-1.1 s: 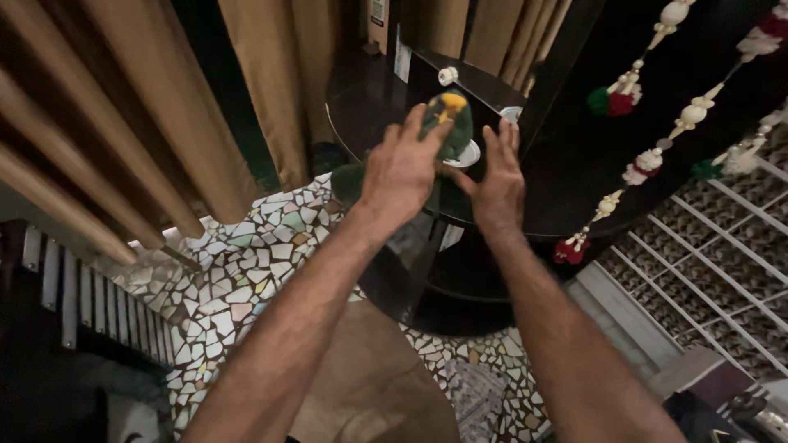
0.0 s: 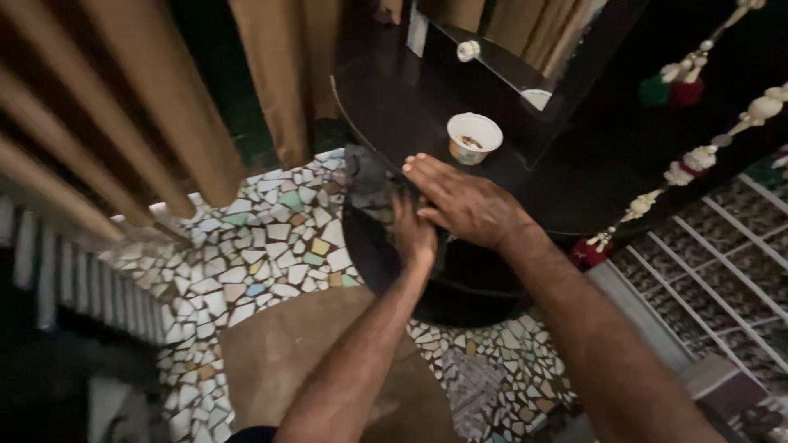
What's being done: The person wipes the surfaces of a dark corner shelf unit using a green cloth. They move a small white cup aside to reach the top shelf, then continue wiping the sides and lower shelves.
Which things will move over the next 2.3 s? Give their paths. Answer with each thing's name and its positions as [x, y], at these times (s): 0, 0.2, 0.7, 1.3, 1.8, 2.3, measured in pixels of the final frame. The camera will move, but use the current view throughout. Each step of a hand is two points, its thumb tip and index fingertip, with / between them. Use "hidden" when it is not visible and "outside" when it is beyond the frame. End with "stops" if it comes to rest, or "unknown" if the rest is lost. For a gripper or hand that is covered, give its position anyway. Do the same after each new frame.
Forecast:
green cloth: [384, 204] [377, 194] [389, 212] [404, 233] [401, 239] [387, 220]
left hand: [421, 199]/[408, 186] [400, 176]/[403, 171] [401, 185]/[391, 172] [421, 231]/[405, 213] [379, 189]/[395, 185] [401, 213]/[397, 202]
right hand: [417, 213]/[405, 164] [421, 211]/[408, 167] [420, 199]/[397, 167] [410, 212]/[393, 164] [385, 195]/[379, 142] [385, 184]/[370, 138]

